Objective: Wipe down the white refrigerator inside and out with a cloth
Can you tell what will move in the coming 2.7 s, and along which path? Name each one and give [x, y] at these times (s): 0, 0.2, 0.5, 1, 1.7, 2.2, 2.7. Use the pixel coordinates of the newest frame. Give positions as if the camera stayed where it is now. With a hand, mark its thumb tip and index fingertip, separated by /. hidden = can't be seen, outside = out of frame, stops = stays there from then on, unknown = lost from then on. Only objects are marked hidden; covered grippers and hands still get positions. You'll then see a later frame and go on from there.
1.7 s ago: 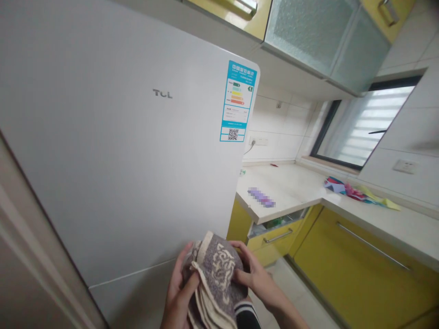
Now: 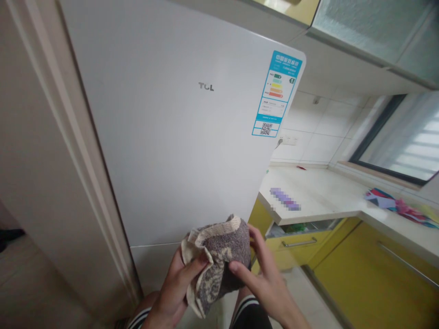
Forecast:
gray-brown patterned cloth with cream trim: [216, 260] [228, 260] [232, 261] [239, 268] [225, 262] stops
left hand: [207, 251]/[201, 230] [186, 242]/[190, 225] [209, 260]/[215, 250] [215, 254]/[213, 247] [218, 267]/[215, 244] [211, 290]/[218, 251] [219, 270]/[219, 252]
right hand: [232, 265]/[236, 234] [234, 250]/[238, 238] [236, 260]/[238, 238] [250, 258]/[244, 244] [225, 272]/[223, 254] [220, 265]/[217, 255] [224, 267]/[213, 262]

